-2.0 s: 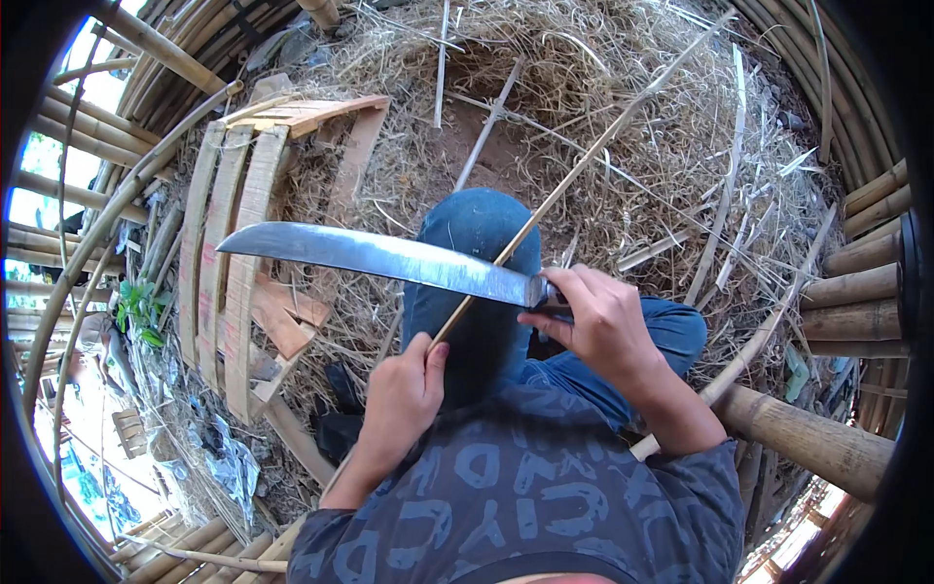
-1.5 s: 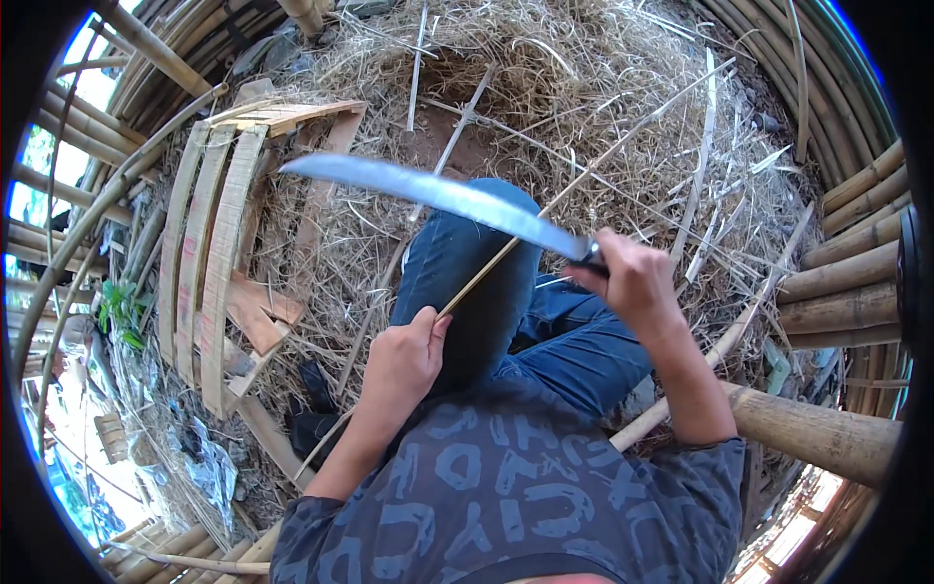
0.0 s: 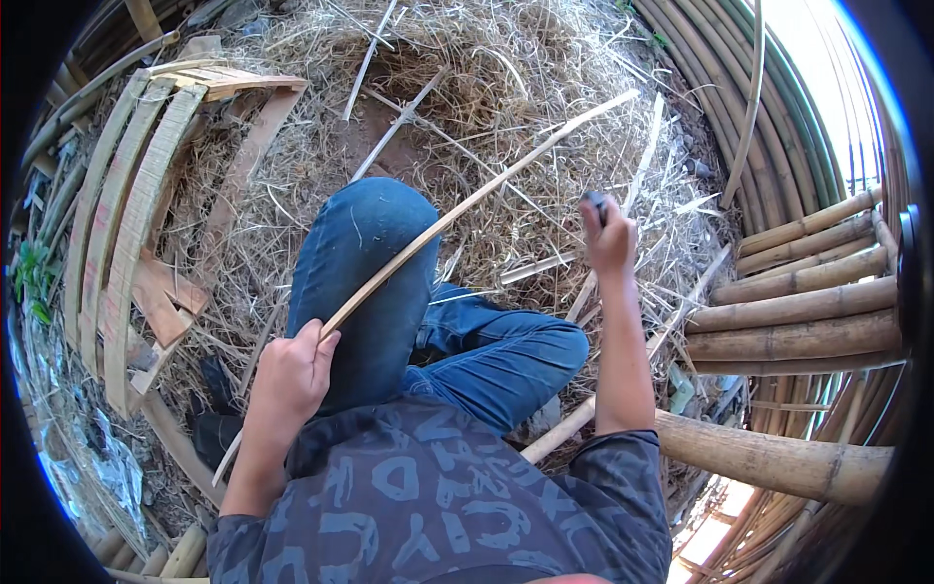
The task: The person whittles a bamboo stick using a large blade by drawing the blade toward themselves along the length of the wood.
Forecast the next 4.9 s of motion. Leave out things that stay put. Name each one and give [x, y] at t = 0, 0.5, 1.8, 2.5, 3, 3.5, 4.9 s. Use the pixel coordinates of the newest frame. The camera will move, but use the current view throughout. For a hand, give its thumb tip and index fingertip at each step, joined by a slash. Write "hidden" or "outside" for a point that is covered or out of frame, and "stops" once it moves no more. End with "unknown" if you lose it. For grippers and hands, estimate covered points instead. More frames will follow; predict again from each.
large steel machete: [593, 203] [509, 229] [372, 163] [323, 200] [367, 124] [358, 112] [339, 143]
thin bamboo stick: [432, 232] [443, 197] [386, 193] [383, 186] [382, 178] [394, 176] [371, 137]
left hand: [335, 332]/[320, 347] [294, 339]/[283, 365] [290, 352]/[285, 378] [288, 352]/[285, 376] [290, 353]/[288, 377] [297, 348]/[292, 374] [274, 350]/[274, 378]
right hand: [577, 202]/[588, 219] [494, 231]/[509, 236] [488, 237]/[536, 213] [433, 229]/[486, 199] [477, 178]/[528, 166] [467, 190]/[518, 171] [455, 159]/[497, 137]

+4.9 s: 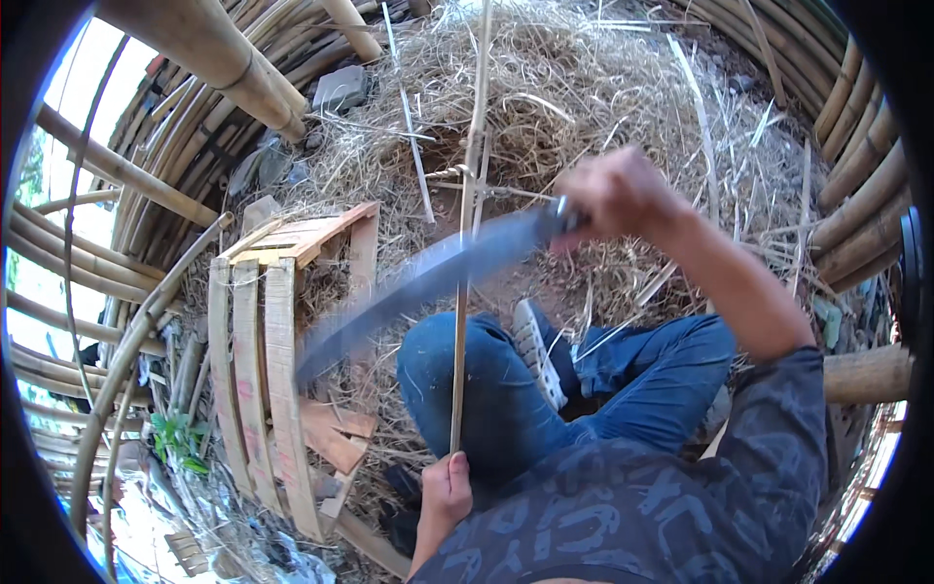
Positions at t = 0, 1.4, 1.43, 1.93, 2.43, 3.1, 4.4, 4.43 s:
large steel machete: [445, 270] [650, 92] [660, 107] [781, 280] [566, 137] [605, 182] [801, 296] [793, 303]
thin bamboo stick: [466, 241] [493, 228] [500, 229] [514, 314] [512, 272] [515, 220] [505, 198] [491, 229]
left hand: [457, 454]/[462, 475] [434, 453]/[439, 477] [429, 454]/[432, 477] [425, 409]/[411, 425] [457, 326]/[441, 340] [466, 275]/[454, 289] [420, 378]/[428, 395] [434, 386]/[440, 403]
right hand: [551, 239]/[575, 199] [664, 149]/[668, 186] [673, 176]/[673, 210] [742, 342]/[723, 363] [646, 238]/[660, 240] [616, 219]/[636, 215] [785, 365]/[778, 349] [777, 374]/[770, 356]

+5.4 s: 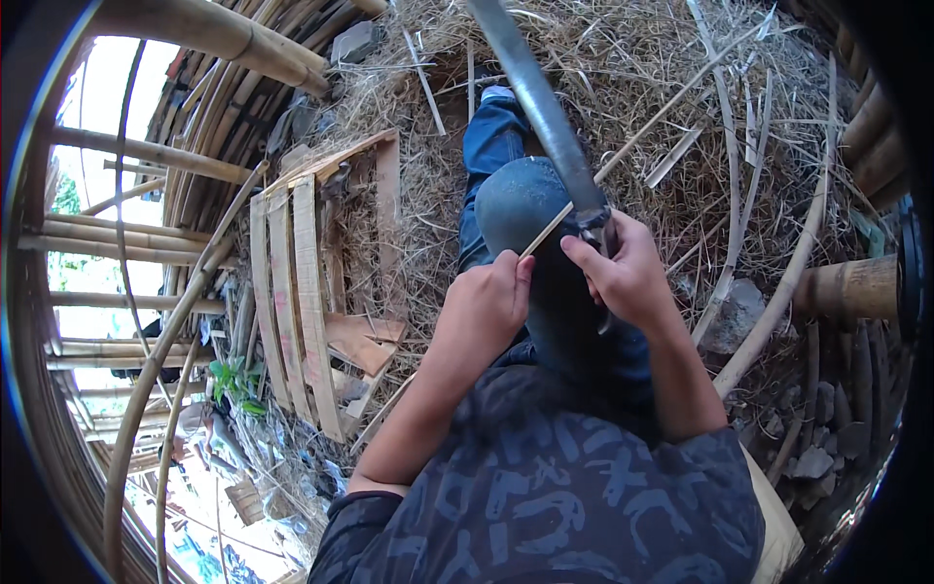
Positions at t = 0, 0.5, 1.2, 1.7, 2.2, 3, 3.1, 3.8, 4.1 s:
large steel machete: [547, 124] [564, 138] [451, 158] [474, 171] [449, 218] [482, 212] [483, 214] [466, 210] [459, 222]
thin bamboo stick: [555, 222] [545, 250] [526, 223] [526, 218] [607, 178] [584, 203] [585, 203] [566, 205] [558, 214]
left hand: [524, 259]/[509, 277] [517, 304]/[495, 302] [517, 252]/[510, 279] [519, 242]/[508, 262] [539, 260]/[520, 269] [548, 265]/[529, 275] [550, 265]/[532, 277] [526, 287]/[507, 301] [516, 299]/[498, 312]
right hand: [567, 243]/[577, 245] [571, 231]/[591, 234] [557, 250]/[581, 215] [568, 249]/[594, 208] [582, 271]/[608, 221] [598, 267]/[632, 225] [602, 268]/[634, 225] [583, 273]/[621, 235] [578, 275]/[619, 237]

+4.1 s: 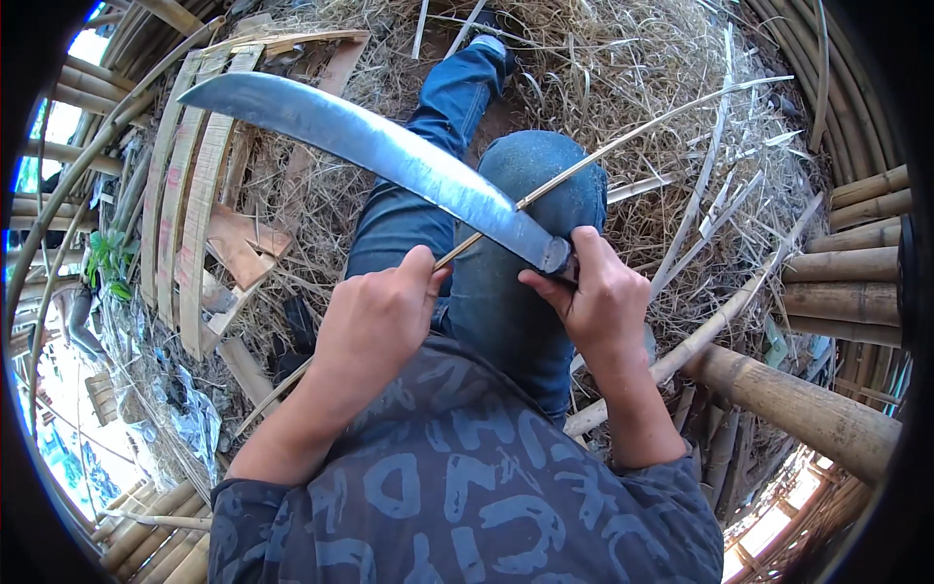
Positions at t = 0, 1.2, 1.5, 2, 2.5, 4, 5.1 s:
large steel machete: [409, 161] [504, 98] [505, 92] [472, 121] [496, 100] stops
thin bamboo stick: [525, 201] [461, 222] [514, 241] [514, 240] [417, 208] [449, 243] [461, 259]
left hand: [440, 273]/[416, 281] [376, 312]/[360, 324] [465, 284]/[438, 290] [440, 299]/[419, 306] [314, 342]/[305, 350] [312, 367]/[305, 372] [344, 356]/[334, 361]
right hand: [518, 273]/[575, 253] [562, 250]/[606, 240] [580, 264]/[613, 243] [562, 261]/[609, 251] [567, 247]/[614, 241] [577, 242]/[619, 228] [579, 246]/[620, 232]

